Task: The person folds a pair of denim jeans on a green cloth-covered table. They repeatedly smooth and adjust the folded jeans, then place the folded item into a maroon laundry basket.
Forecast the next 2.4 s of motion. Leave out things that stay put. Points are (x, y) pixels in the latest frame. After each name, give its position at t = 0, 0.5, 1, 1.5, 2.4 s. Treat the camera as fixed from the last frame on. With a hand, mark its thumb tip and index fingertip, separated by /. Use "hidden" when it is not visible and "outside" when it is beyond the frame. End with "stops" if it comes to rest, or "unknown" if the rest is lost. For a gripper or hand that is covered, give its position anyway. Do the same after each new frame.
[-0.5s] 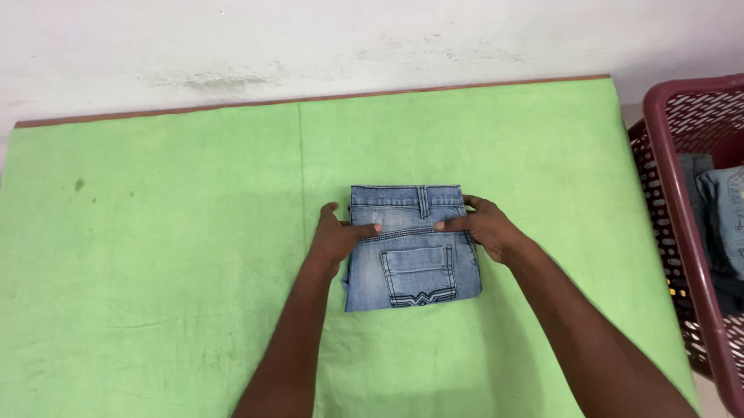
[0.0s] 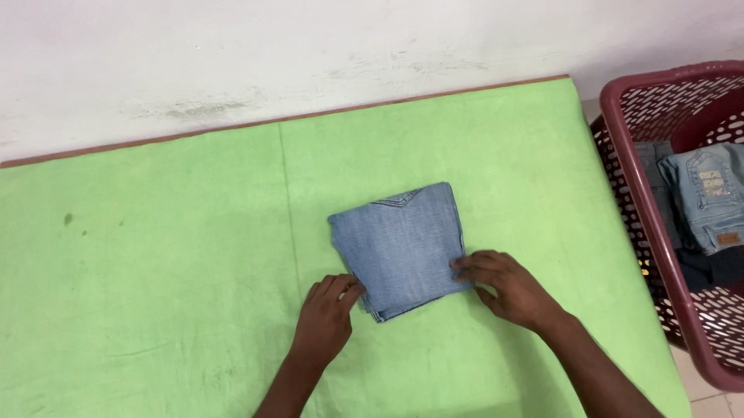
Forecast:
folded blue denim jeans: (401, 251) (406, 251) (561, 256) (736, 225) (664, 206)
left hand: (346, 303)/(361, 282) (386, 252)/(375, 248) (546, 269)/(516, 244) (719, 232)/(667, 204) (658, 248)/(641, 222)
right hand: (481, 300)/(459, 276) (432, 245)/(448, 243) (606, 268)/(598, 256) outside (717, 255)/(729, 225)

